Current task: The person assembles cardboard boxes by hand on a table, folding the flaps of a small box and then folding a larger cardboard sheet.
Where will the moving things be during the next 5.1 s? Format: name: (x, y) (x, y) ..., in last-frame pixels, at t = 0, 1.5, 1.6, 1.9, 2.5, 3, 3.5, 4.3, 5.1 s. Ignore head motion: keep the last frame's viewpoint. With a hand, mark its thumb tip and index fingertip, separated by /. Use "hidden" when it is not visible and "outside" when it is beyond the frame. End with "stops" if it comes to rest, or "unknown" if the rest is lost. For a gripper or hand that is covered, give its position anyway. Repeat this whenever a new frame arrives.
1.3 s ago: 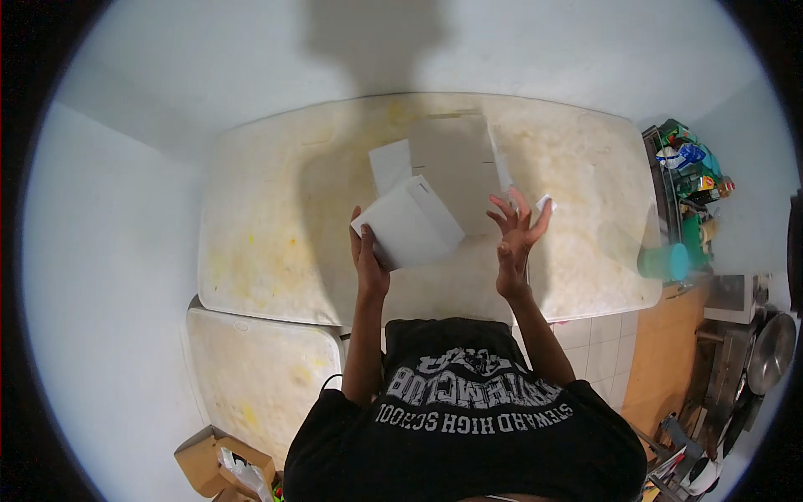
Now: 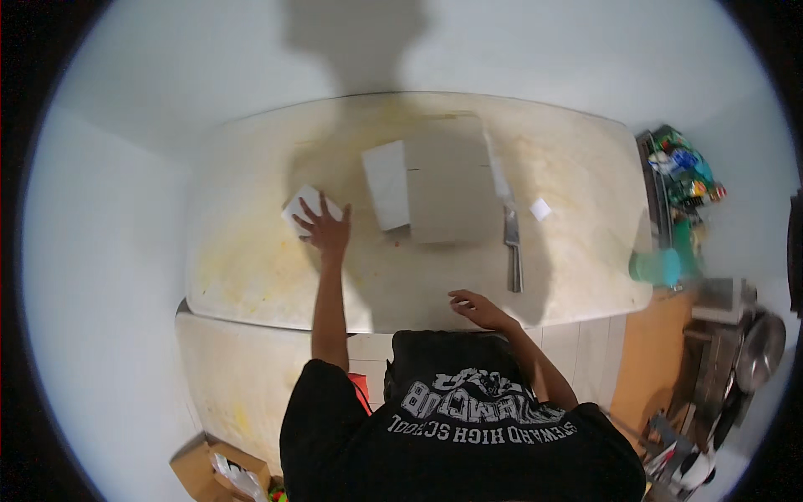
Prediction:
large gray cardboard sheet: (450, 178) (467, 189) (466, 193) (459, 202) (445, 216) (447, 209) (444, 210) (454, 200) (457, 230)
plastic-wrapped stack of white sheets: (389, 184) (389, 184) (389, 184) (389, 184) (389, 184) (389, 184) (389, 184) (389, 184) (397, 160)
left hand: (348, 207)/(320, 189) (429, 256)/(439, 239) (433, 249)/(441, 234) (439, 254)/(451, 241) (424, 226)/(409, 199) (407, 233)/(393, 215) (408, 231)/(391, 221) (406, 228)/(397, 205) (374, 202)/(366, 207)
right hand: (453, 305)/(449, 293) (471, 245)/(469, 225) (470, 247)/(468, 228) (470, 253)/(469, 234) (469, 267)/(463, 247) (473, 241)/(485, 220) (478, 238)/(489, 220) (481, 243)/(475, 228) (486, 236)/(482, 231)

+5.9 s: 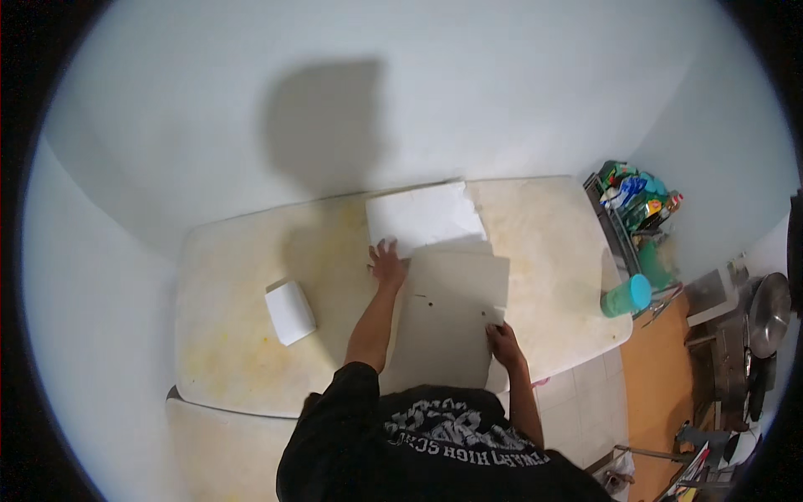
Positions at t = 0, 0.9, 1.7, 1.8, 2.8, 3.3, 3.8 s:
large gray cardboard sheet: (452, 316) (414, 328) (411, 318) (411, 319) (398, 311) (390, 310) (387, 309)
left hand: (400, 258)/(399, 237) (384, 337)/(362, 316) (366, 312)/(360, 305) (368, 317)/(361, 309) (371, 338)/(364, 330) (374, 340)/(355, 319) (375, 348)/(362, 325)
right hand: (487, 321)/(482, 317) (448, 337)/(453, 328) (440, 314)/(445, 306) (436, 316)/(440, 308) (437, 317)/(438, 300) (434, 322)/(438, 297) (440, 356)/(430, 338)

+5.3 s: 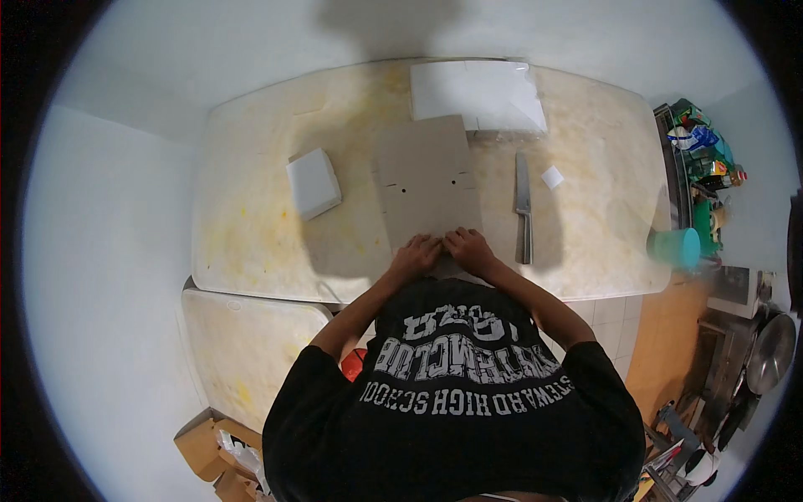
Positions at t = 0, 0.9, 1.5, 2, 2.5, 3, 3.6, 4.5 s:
left hand: (433, 254)/(439, 240) (405, 241)/(404, 240) (413, 241)/(413, 240) (410, 240)/(411, 239) (411, 239)/(415, 236) (449, 240)/(458, 235) (449, 247)/(456, 237) (452, 228)/(445, 226)
right hand: (452, 247)/(448, 239) (471, 233)/(467, 229) (469, 234)/(464, 231) (468, 236)/(464, 230) (469, 238)/(463, 232) (476, 218)/(478, 217) (466, 224)/(473, 217) (459, 238)/(465, 230)

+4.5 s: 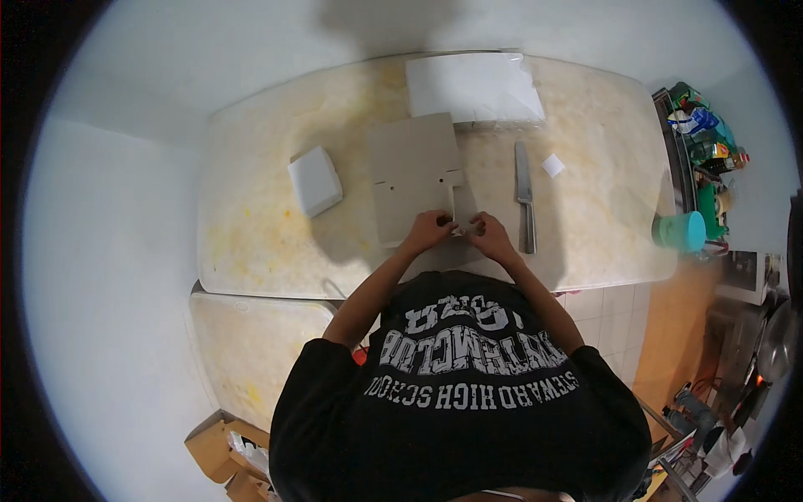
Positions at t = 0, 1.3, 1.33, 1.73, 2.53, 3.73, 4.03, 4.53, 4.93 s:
large gray cardboard sheet: (415, 181) (407, 182) (407, 182) (406, 183) stops
right hand: (463, 231)/(469, 223) (458, 226)/(461, 230) (458, 226)/(462, 230) (462, 222)/(467, 225) (459, 217)/(469, 213) (452, 220)/(455, 221) stops

